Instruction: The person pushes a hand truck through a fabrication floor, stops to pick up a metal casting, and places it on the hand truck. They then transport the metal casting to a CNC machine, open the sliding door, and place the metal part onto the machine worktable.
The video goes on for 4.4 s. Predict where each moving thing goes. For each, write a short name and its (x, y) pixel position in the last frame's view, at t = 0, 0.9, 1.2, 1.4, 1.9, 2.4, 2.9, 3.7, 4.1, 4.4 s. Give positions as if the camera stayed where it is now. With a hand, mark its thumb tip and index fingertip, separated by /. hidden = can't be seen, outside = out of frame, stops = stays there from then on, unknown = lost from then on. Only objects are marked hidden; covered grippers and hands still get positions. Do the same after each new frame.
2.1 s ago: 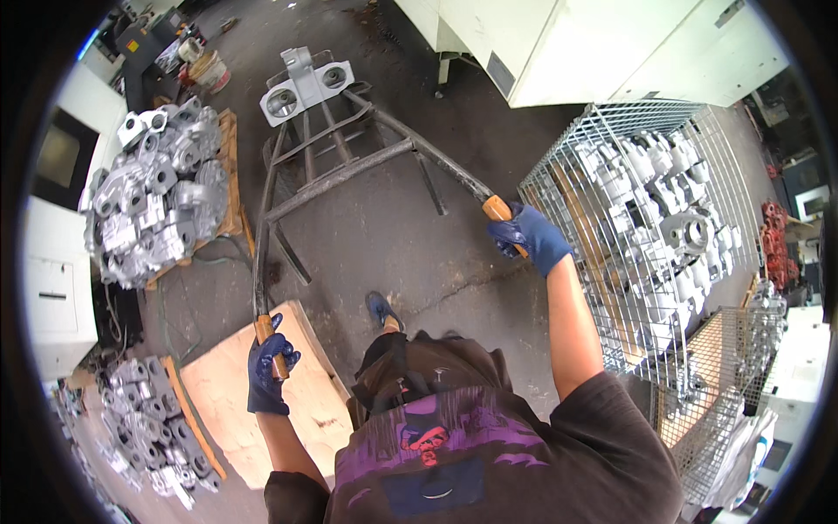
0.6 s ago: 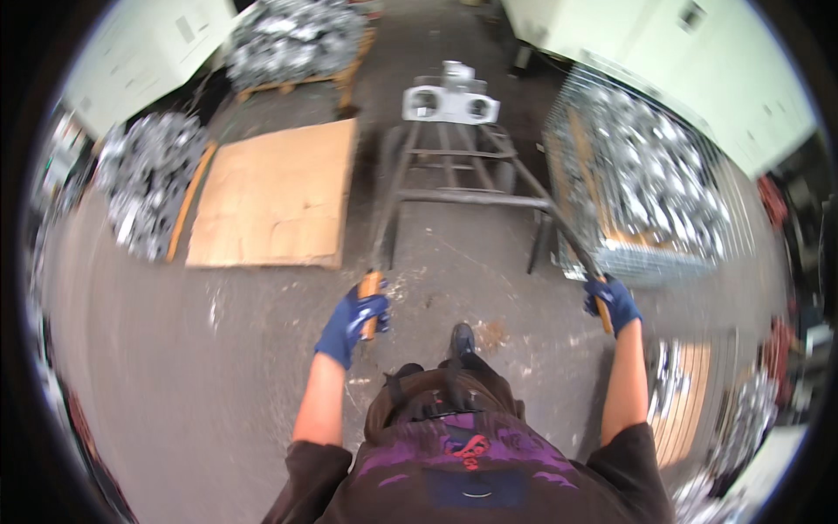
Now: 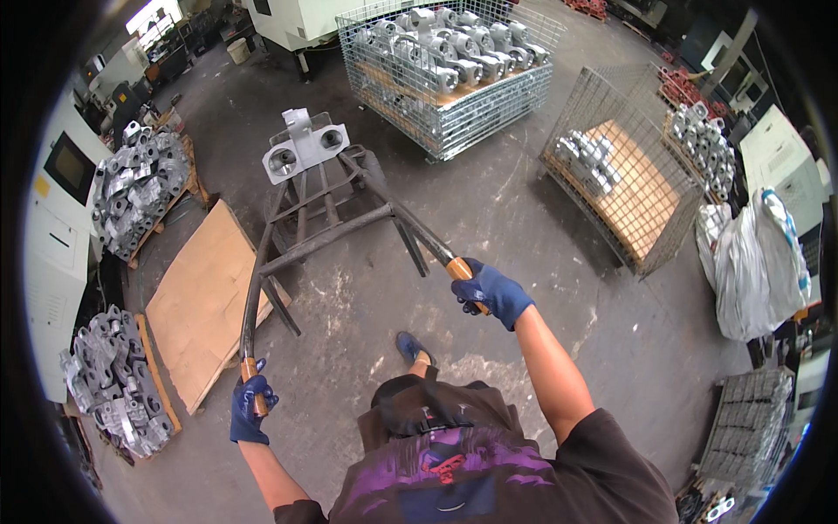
black steel hand truck with orange grips: (321, 207) (381, 477) outside outside outside outside outside outside outside outside
silver metal casting with two bores: (305, 148) (353, 442) outside outside outside outside outside outside outside outside
left hand: (261, 379)/(260, 361) outside outside outside outside outside outside outside (646, 503)/(639, 505) (630, 495)/(622, 497)
right hand: (452, 284)/(450, 268) (502, 519)/(506, 500) outside outside outside outside outside/(659, 520) (673, 446)/(671, 432) (643, 411)/(637, 400) (583, 397)/(575, 391)

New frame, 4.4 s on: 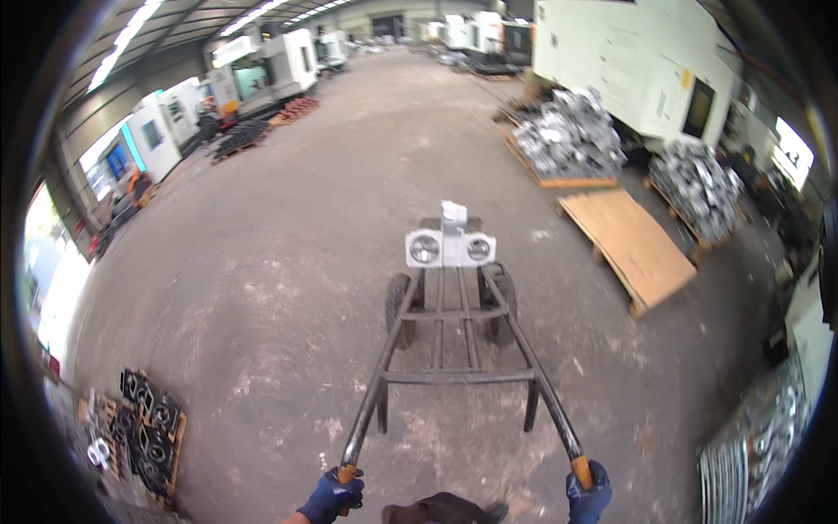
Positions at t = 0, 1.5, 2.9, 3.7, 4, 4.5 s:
black steel hand truck with orange grips: (454, 330) (407, 144) (379, 89) (381, 73) stops
silver metal casting with two bores: (452, 244) (398, 116) (379, 79) (380, 67) stops
left hand: (357, 487)/(357, 478) (377, 202)/(377, 197) (352, 109)/(350, 108) (362, 85)/(358, 84) stops
right hand: (574, 476)/(592, 464) (486, 174)/(491, 171) (410, 99)/(414, 100) (403, 77)/(407, 78) stops

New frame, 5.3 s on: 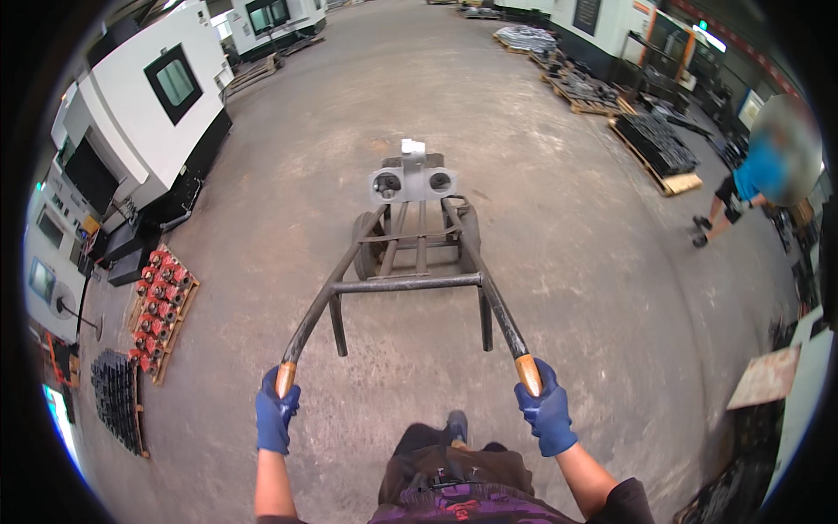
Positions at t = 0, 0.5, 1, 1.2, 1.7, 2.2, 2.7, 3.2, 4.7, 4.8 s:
black steel hand truck with orange grips: (409, 252) (410, 111) (417, 58) (424, 45) (429, 28) (428, 18) (423, 12) (418, 7) (406, 3) (404, 2)
silver metal casting with two bores: (412, 178) (414, 77) (424, 40) (427, 30) (427, 16) (426, 9) (421, 5) (416, 1) outside outside
left hand: (294, 389)/(279, 371) (321, 185)/(312, 179) (346, 93)/(340, 94) (368, 74)/(362, 76) (394, 50)/(389, 50) (403, 33)/(398, 33) (402, 25)/(398, 25) (399, 17)/(396, 17) (395, 9)/(393, 9) (394, 9)/(391, 8)
right hand: (522, 387)/(538, 365) (491, 187)/(501, 177) (458, 89)/(468, 85) (469, 69)/(476, 68) (471, 45)/(476, 45) (463, 28)/(467, 29) (453, 19)/(456, 19) (443, 11)/(446, 12) (425, 7)/(427, 8) (424, 7)/(425, 8)

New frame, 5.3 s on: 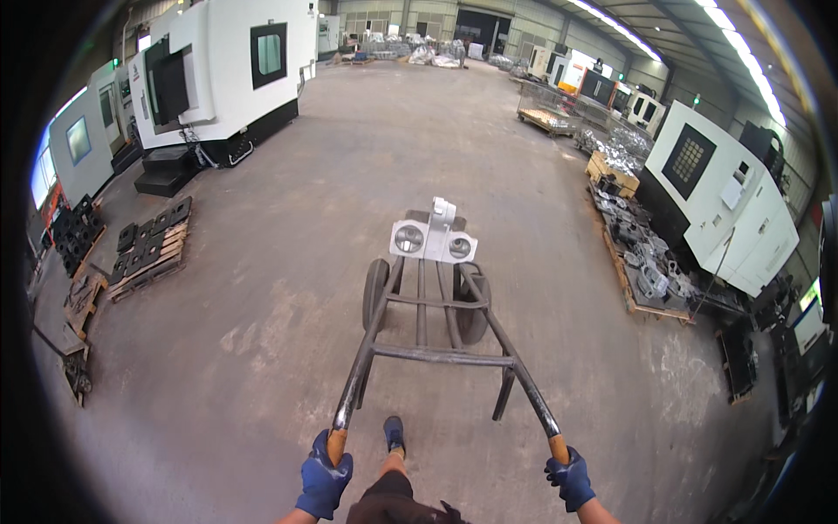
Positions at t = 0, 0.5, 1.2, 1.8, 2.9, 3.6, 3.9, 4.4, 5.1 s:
black steel hand truck with orange grips: (437, 318) (437, 190) (451, 125) (450, 98) (438, 79) (422, 71) (414, 69) (398, 67) (376, 65)
silver metal casting with two bores: (435, 238) (443, 144) (454, 102) (448, 82) (434, 68) (417, 62) (409, 61) (393, 60) (371, 59)
left hand: (344, 456)/(326, 434) (358, 263)/(347, 250) (409, 147)/(405, 151) (429, 115)/(424, 118) (431, 87)/(427, 89) (419, 77)/(415, 79) (412, 74)/(409, 76) (397, 71)/(394, 73) (377, 69)/(374, 71)
right hand: (548, 461)/(554, 455) (506, 290)/(512, 291) (493, 167)/(498, 174) (492, 120)/(491, 123) (471, 93)/(472, 95) (452, 81)/(453, 82) (442, 76)/(443, 78) (425, 73)/(426, 74) (401, 68)/(402, 69)

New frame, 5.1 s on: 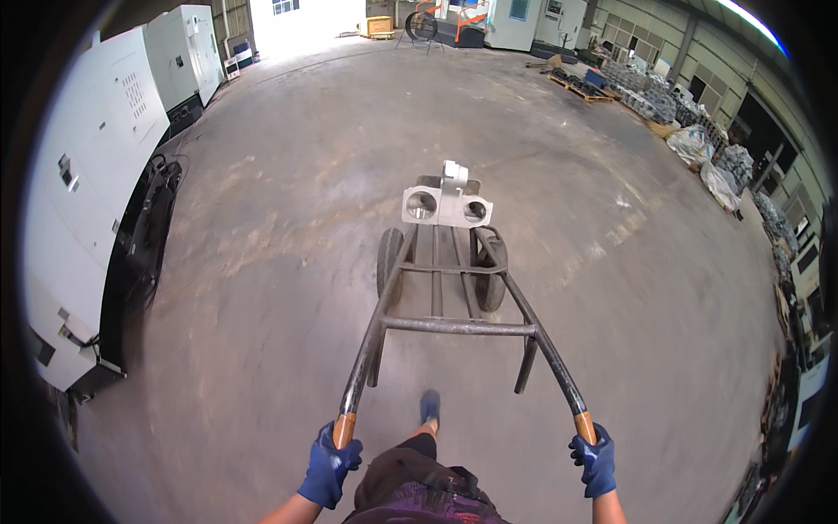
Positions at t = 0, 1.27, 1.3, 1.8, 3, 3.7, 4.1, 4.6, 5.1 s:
black steel hand truck with orange grips: (453, 287) (430, 117) (430, 114) (422, 83) (408, 52) (402, 51) (399, 43) (394, 32) (392, 25)
silver metal casting with two bores: (448, 203) (426, 83) (426, 80) (422, 61) (404, 39) (398, 38) (397, 31) (396, 25) (395, 20)
left hand: (359, 445)/(347, 428) (391, 164)/(381, 169) (391, 158)/(381, 163) (382, 108)/(382, 112) (393, 69)/(389, 72) (391, 64)/(386, 66) (385, 53)/(383, 56) (374, 40)/(373, 43) (368, 31)/(366, 32)
right hand: (577, 441)/(582, 430) (500, 174)/(505, 177) (498, 167)/(502, 170) (470, 118)/(474, 122) (447, 66)/(450, 68) (435, 65)/(436, 67) (424, 53)/(427, 55) (409, 39)/(411, 37) (399, 31)/(400, 29)

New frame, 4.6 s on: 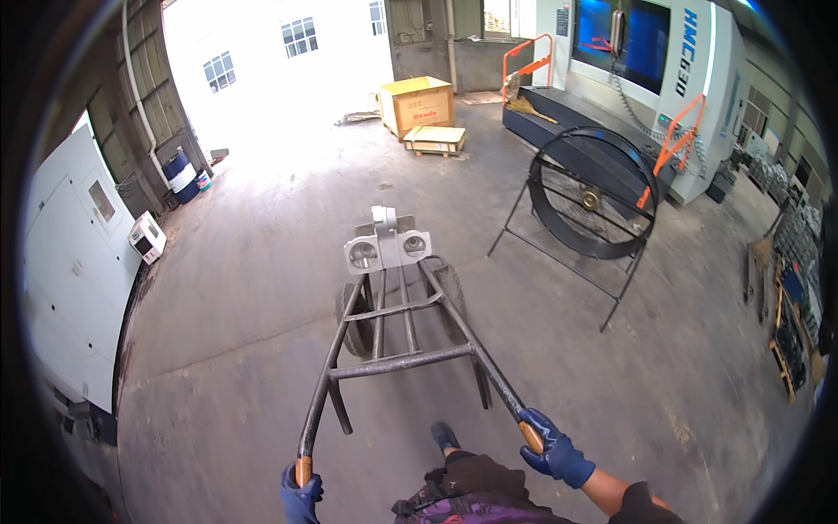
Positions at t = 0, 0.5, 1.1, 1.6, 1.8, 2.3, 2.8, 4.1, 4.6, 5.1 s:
black steel hand truck with orange grips: (394, 325) (364, 206) (379, 141) (406, 108) (417, 102) (447, 86) (466, 62) (516, 73) (543, 132) (523, 104)
silver metal casting with two bores: (388, 245) (366, 151) (388, 105) (412, 83) (424, 79) (456, 70) (465, 52) (512, 73) (536, 164) (536, 164)
left hand: (320, 483)/(318, 474) (262, 279)/(258, 272) (297, 163)/(297, 162) (342, 116)/(344, 115) (359, 106)/(362, 105) (408, 77)/(410, 77) (455, 48)/(453, 53) (522, 42)/(523, 47) (490, 87)/(496, 90) (459, 87)/(465, 90)
right hand: (526, 449)/(530, 414) (416, 286)/(417, 259) (372, 172)/(378, 160) (386, 121)/(388, 113) (391, 111)/(394, 105) (421, 85)/(419, 85) (467, 53)/(469, 59) (566, 60)/(570, 63) (604, 77)/(607, 81) (526, 94)/(532, 94)

